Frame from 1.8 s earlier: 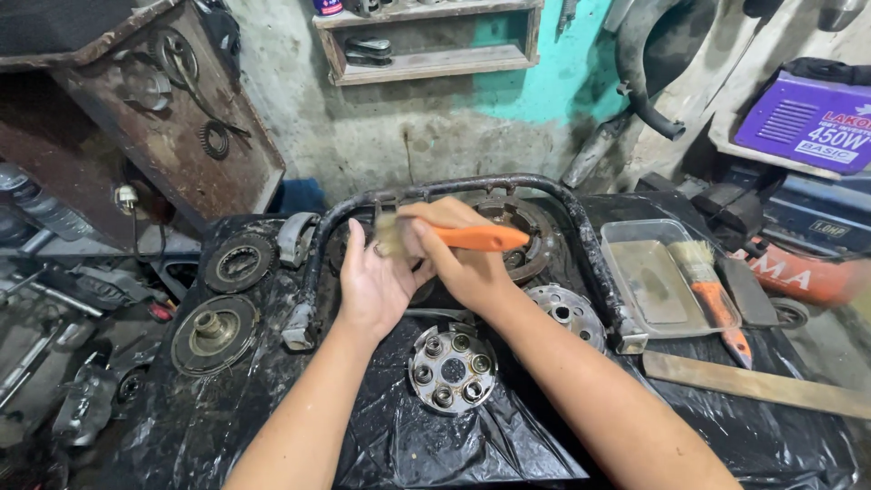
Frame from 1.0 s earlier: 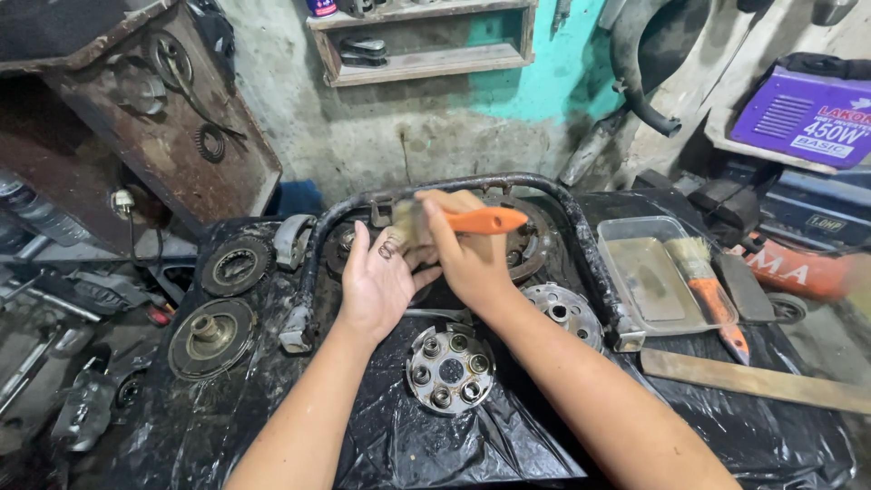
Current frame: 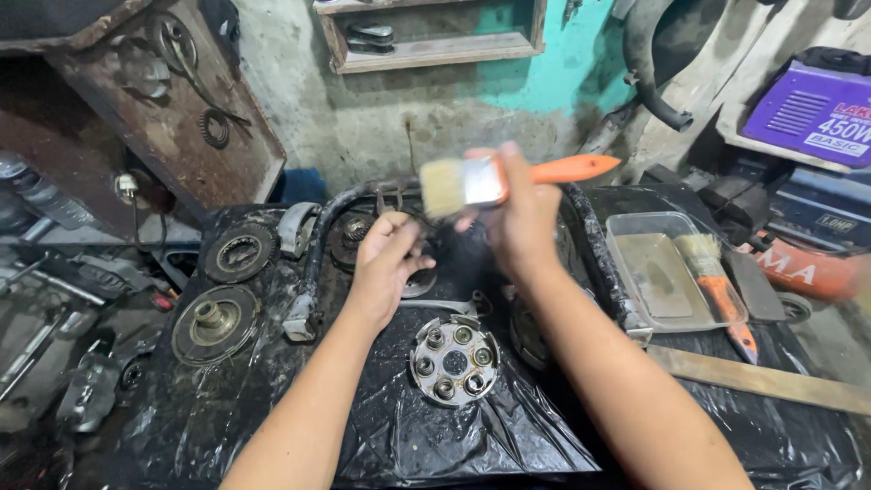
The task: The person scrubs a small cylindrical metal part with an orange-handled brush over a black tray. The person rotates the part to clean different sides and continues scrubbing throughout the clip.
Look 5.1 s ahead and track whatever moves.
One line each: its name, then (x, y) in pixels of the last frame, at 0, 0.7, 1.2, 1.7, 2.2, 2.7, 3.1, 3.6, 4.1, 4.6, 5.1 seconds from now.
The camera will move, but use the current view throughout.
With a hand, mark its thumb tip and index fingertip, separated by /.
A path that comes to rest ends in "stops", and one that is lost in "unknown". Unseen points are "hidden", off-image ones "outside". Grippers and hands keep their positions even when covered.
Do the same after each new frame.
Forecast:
orange-handled paintbrush: (514, 176) (543, 172) (548, 170) (546, 168) (545, 168) (546, 168) (499, 193) (476, 201) (520, 213) (524, 212) (519, 217)
small coil spring: (414, 240) (442, 244) hidden hidden hidden hidden hidden hidden hidden hidden hidden
small cylindrical metal part: (463, 335) (463, 335) (463, 335) (463, 335) (443, 296) (426, 262) (414, 238) (428, 237) (442, 236) (446, 246) (442, 243)
left hand: (414, 230)/(414, 229) (453, 252)/(434, 260) (455, 258)/(453, 258) (458, 352)/(451, 335) (458, 346)/(455, 344) (451, 322)/(445, 321) (404, 237)/(405, 238) (410, 234)/(407, 214) (438, 248)/(434, 230) (449, 255)/(444, 236) (447, 255)/(440, 233)
right hand: (502, 145)/(469, 155) (538, 144)/(505, 150) (536, 143)/(505, 152) (529, 145)/(502, 155) (530, 147)/(501, 156) (531, 148)/(501, 156) (474, 179)/(455, 184) (435, 205)/(431, 185) (493, 205)/(480, 193) (503, 198)/(487, 193) (492, 205)/(481, 193)

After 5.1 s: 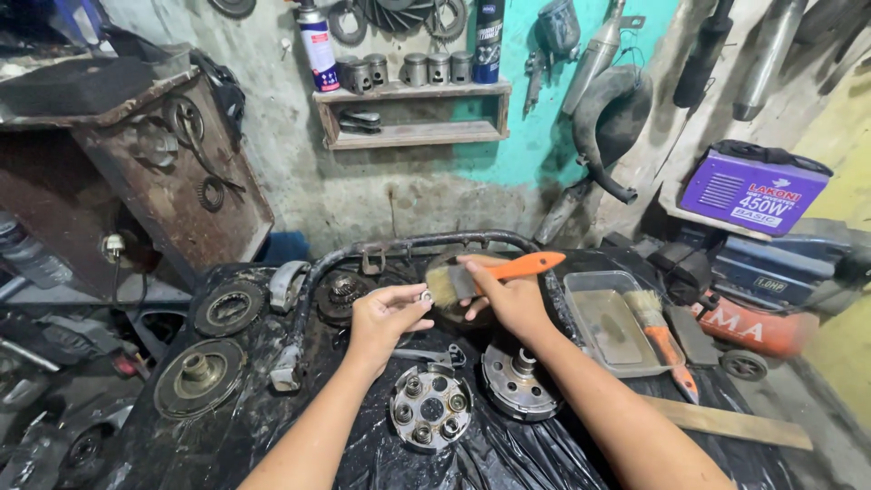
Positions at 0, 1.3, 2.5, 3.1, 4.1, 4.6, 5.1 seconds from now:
left hand: (430, 307)/(424, 288) (427, 304)/(424, 289) (430, 305)/(410, 263) (428, 305)/(411, 266) (430, 304)/(418, 276) stops

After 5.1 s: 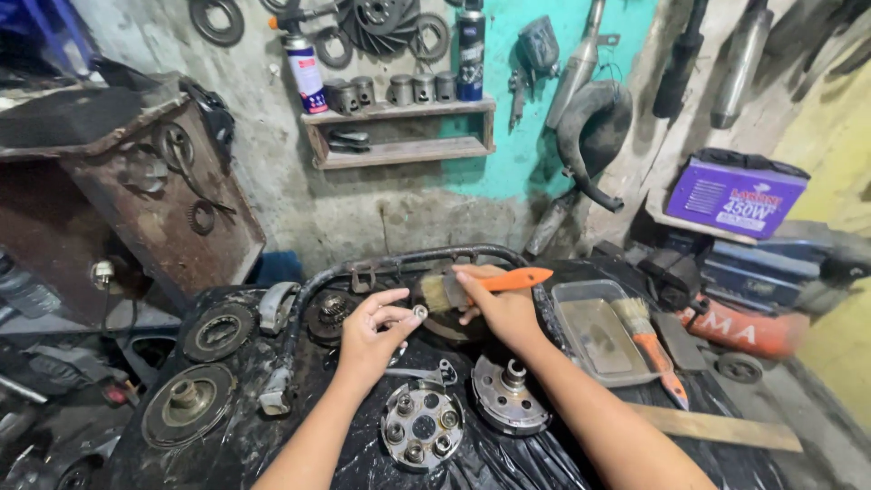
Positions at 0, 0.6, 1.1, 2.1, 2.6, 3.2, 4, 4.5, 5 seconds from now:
orange-handled paintbrush: (482, 284) (483, 284) (468, 296) (482, 287) (477, 293) (472, 294) (477, 293) stops
right hand: (461, 276)/(452, 268) (463, 275)/(452, 267) (452, 286)/(437, 282) (453, 287)/(450, 274) (450, 290)/(446, 277) (450, 290)/(435, 281) (452, 290)/(448, 276) stops

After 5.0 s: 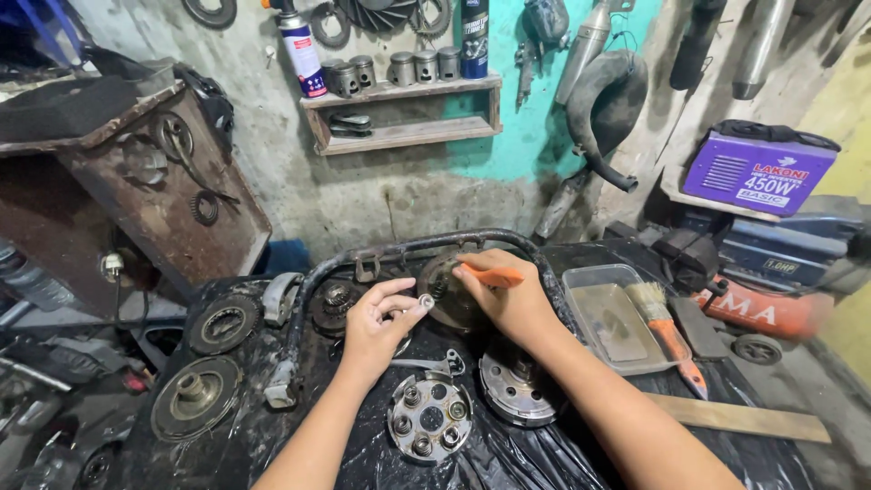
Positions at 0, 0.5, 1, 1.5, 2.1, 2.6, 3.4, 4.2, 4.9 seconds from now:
orange-handled paintbrush: (485, 276) (482, 282) (478, 281) (483, 283) (472, 291) (473, 292) (477, 287) (479, 282) (482, 281)
right hand: (459, 273)/(454, 257) (448, 280)/(445, 265) (446, 279)/(440, 269) (466, 271)/(448, 265) (453, 280)/(436, 274) (452, 283)/(436, 279) (453, 276)/(442, 268) (454, 271)/(445, 265) (456, 270)/(452, 271)

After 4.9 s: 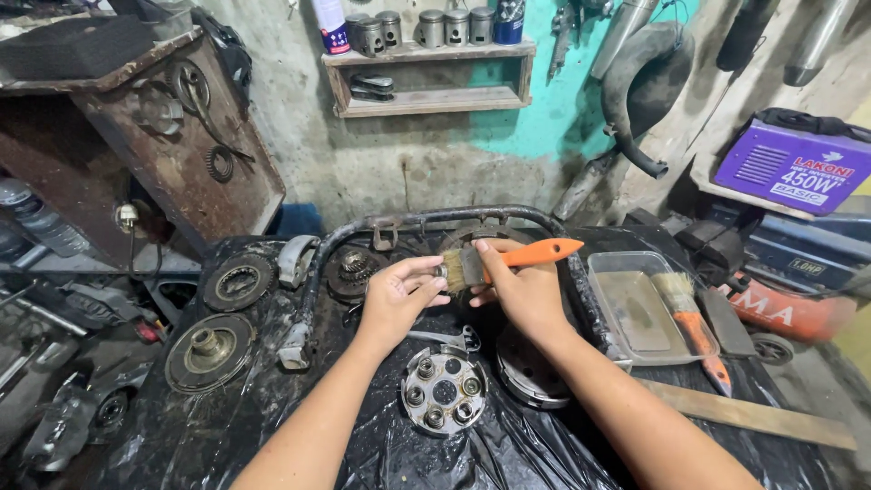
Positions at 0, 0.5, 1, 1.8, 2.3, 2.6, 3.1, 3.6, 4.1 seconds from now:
orange-handled paintbrush: (506, 259) (515, 257) (496, 287) (507, 286) (507, 286) (506, 282) stops
right hand: (480, 245)/(475, 246) (493, 237)/(480, 227) (452, 279)/(446, 255) (470, 270)/(486, 287) (471, 267)/(478, 277) (468, 271)/(476, 279) (469, 268)/(473, 271) (468, 262)/(462, 262) (463, 267)/(455, 253)

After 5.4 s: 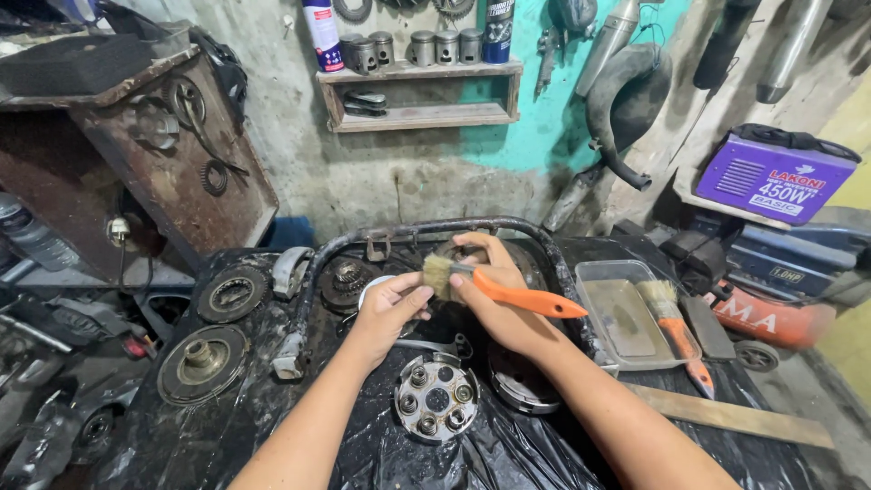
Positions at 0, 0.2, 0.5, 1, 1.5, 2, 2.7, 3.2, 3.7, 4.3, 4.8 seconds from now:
orange-handled paintbrush: (497, 291) (498, 291) (500, 288) (490, 291) (485, 295) (481, 300) (508, 276) (494, 283) (498, 283) (497, 282) (495, 290)
left hand: (433, 286)/(438, 273) (432, 289)/(437, 277) (433, 288)/(439, 274) (445, 305)/(448, 278) (439, 288)/(445, 271) (439, 288)/(447, 274) (432, 290)/(437, 275) stops
right hand: (455, 277)/(466, 299) (458, 276)/(473, 300) (461, 274)/(461, 286) (453, 292)/(436, 247) (448, 300)/(433, 245) (442, 313)/(422, 276) (472, 254)/(464, 231) (458, 270)/(460, 252) (457, 270)/(452, 249) (463, 268)/(454, 242) (452, 275)/(440, 267)

